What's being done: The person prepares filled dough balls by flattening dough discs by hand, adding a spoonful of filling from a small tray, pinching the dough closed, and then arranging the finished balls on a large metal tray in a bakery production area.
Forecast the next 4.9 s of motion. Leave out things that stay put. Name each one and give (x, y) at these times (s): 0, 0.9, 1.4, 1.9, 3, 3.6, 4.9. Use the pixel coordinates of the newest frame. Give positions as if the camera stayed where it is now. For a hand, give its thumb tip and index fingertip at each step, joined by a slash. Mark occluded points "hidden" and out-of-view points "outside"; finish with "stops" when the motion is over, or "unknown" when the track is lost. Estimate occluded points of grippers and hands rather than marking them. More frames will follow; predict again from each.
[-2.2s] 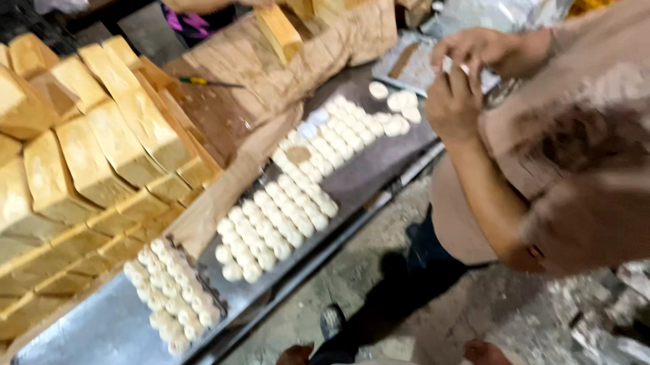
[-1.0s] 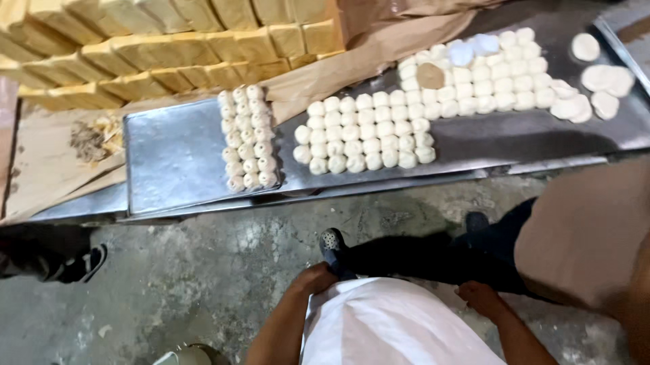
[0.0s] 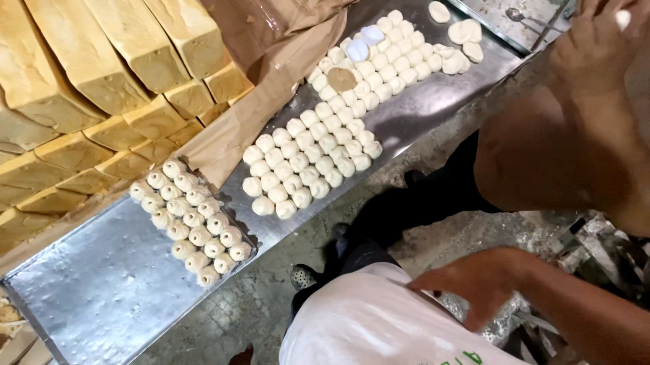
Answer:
white dough piece: (373, 149) (375, 149) (384, 135) (322, 262) (465, 289) (488, 337) outside
left hand: (257, 321)/(257, 331) (278, 274)/(274, 268) (246, 281)/(254, 274) (321, 262)/(320, 250) (388, 233)/(461, 216) (408, 264)/(486, 224) (615, 356)/outside
right hand: (466, 336)/(408, 288) (366, 153)/(379, 149) (386, 133)/(391, 129) (330, 263)/(324, 243) (480, 275)/(472, 240) outside/(430, 308) outside

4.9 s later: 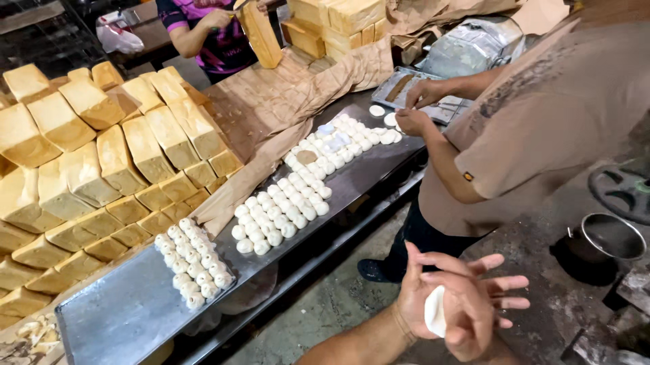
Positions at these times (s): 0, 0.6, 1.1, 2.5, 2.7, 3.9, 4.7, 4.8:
white dough piece: (437, 310) (441, 286) (440, 248) outside outside outside (618, 43) (604, 44)
left hand: (401, 241)/(502, 259) (406, 232)/(466, 230) (436, 234)/(435, 237) outside outside outside (615, 42)/(608, 45) (604, 35)/(600, 41)
right hand: (413, 321)/(404, 261) (444, 292)/(456, 262) (450, 249)/(450, 246) outside outside outside (636, 24)/(622, 32) (613, 32)/(603, 40)

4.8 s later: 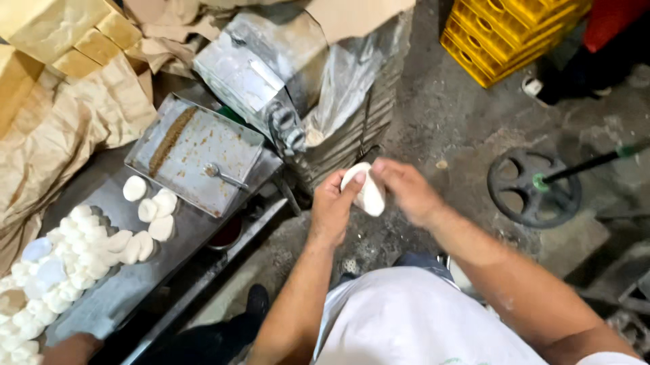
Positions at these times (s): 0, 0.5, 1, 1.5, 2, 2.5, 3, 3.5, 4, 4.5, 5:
white dough piece: (366, 190) (351, 173) (360, 158) (342, 174) (343, 170) (340, 175) (333, 175) (335, 177) (343, 184) (341, 180) (340, 178)
left hand: (360, 180)/(363, 180) (344, 169)/(337, 159) (345, 147)/(341, 147) (325, 171)/(321, 169) (342, 181)/(328, 167) (322, 176)/(322, 174) (330, 182)/(328, 176) (327, 181)/(326, 176) (332, 182)/(314, 167) (323, 173)/(323, 172) (327, 176)/(326, 171)
right hand: (380, 167)/(370, 176) (347, 161)/(348, 164) (350, 142)/(351, 146) (330, 156)/(331, 160) (338, 167)/(331, 163) (332, 157)/(329, 159) (331, 169)/(327, 166) (327, 165)/(316, 163) (332, 167)/(331, 170) (330, 166)/(334, 168) (332, 160)/(333, 164)

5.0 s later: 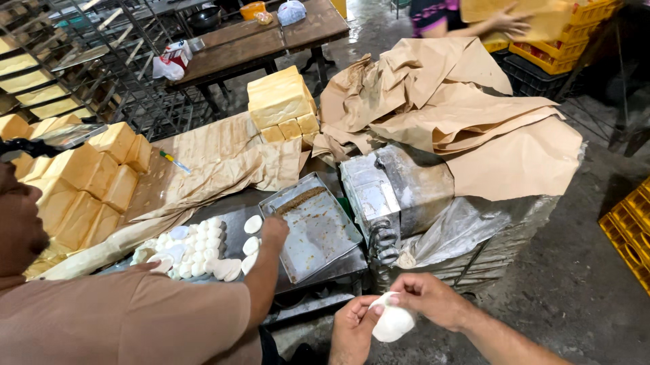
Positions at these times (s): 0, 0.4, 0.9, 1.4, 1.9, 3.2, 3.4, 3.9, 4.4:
white dough piece: (391, 318) (393, 323) (388, 317) (394, 317) (396, 320) (391, 329) (385, 325) (366, 335) (323, 343)
left hand: (380, 308)/(384, 301) (388, 315)/(389, 302) (379, 303)/(383, 303) (383, 309)/(385, 304) (378, 313)/(378, 302) (372, 312)/(382, 309) (380, 325)/(377, 300) (355, 324)/(356, 317) (269, 327)/(320, 303)
right hand: (391, 296)/(391, 300) (387, 308)/(381, 299) (388, 296)/(391, 302) (389, 312)/(394, 311) (393, 295)/(391, 298) (400, 310)/(398, 310) (394, 310)/(390, 302) (369, 320)/(368, 318) (316, 332)/(309, 327)

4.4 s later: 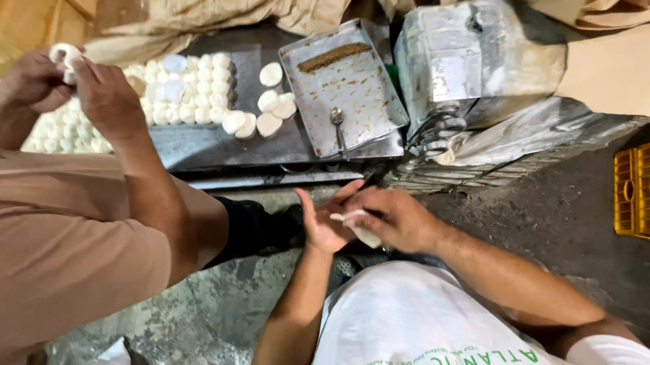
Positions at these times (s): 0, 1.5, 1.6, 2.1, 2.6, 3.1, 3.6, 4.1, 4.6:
white dough piece: (359, 226) (296, 172) (295, 173) (293, 170) (294, 169) (295, 169) (289, 142) (304, 124) (305, 132)
metal spoon: (339, 129) (335, 60) (335, 61) (334, 62) (333, 63) (329, 75) (332, 80) (321, 119) (371, 111)
spoonful of brown filling: hidden (320, 63) (320, 63) (320, 63) (318, 62) (312, 71) (313, 72) (297, 112) (305, 130)
left hand: (294, 189)/(359, 180) (277, 161)/(293, 158) (276, 162)/(293, 160) (274, 159)/(291, 158) (274, 158)/(290, 156) (277, 159)/(292, 156) (265, 132)/(284, 129) (309, 122)/(304, 113) (291, 125)/(300, 120)
right hand: (358, 218)/(350, 210) (346, 77)/(346, 71) (345, 78)/(345, 71) (344, 79)/(344, 71) (340, 73)/(338, 76) (335, 79)/(335, 81) (342, 89)/(338, 90) (332, 121)/(331, 116) (378, 116)/(380, 110)

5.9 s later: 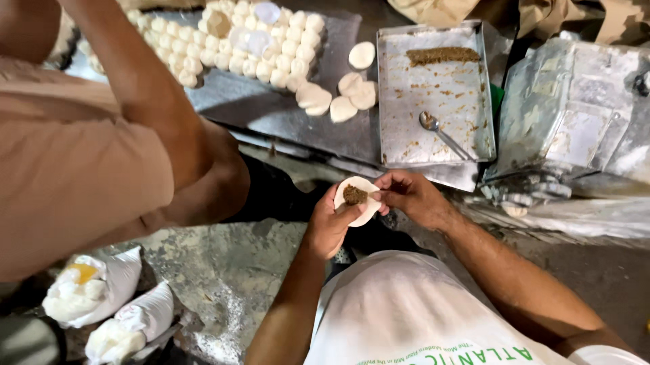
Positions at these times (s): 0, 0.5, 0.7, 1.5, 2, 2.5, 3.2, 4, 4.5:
white dough piece: (356, 201) (359, 239) (367, 238) (391, 224) (380, 217) (381, 223) (381, 229) (379, 227) (382, 224)
spoonful of brown filling: (354, 195) (358, 236) (365, 234) (385, 217) (371, 214) (373, 216) hidden hidden hidden
left hand: (361, 206)/(358, 184) (357, 232)/(362, 219) (366, 234)/(369, 217) (398, 219)/(395, 205) (384, 211)/(379, 197) (383, 220)/(378, 201) (381, 229)/(378, 215) (374, 229)/(370, 211) (375, 229)/(375, 202)
right hand: (377, 196)/(373, 192) (379, 234)/(374, 226) (387, 228)/(382, 222) (413, 215)/(407, 212) (402, 213)/(400, 204) (404, 217)/(399, 206) (403, 226)/(396, 214) (400, 231)/(394, 219) (397, 228)/(390, 212)

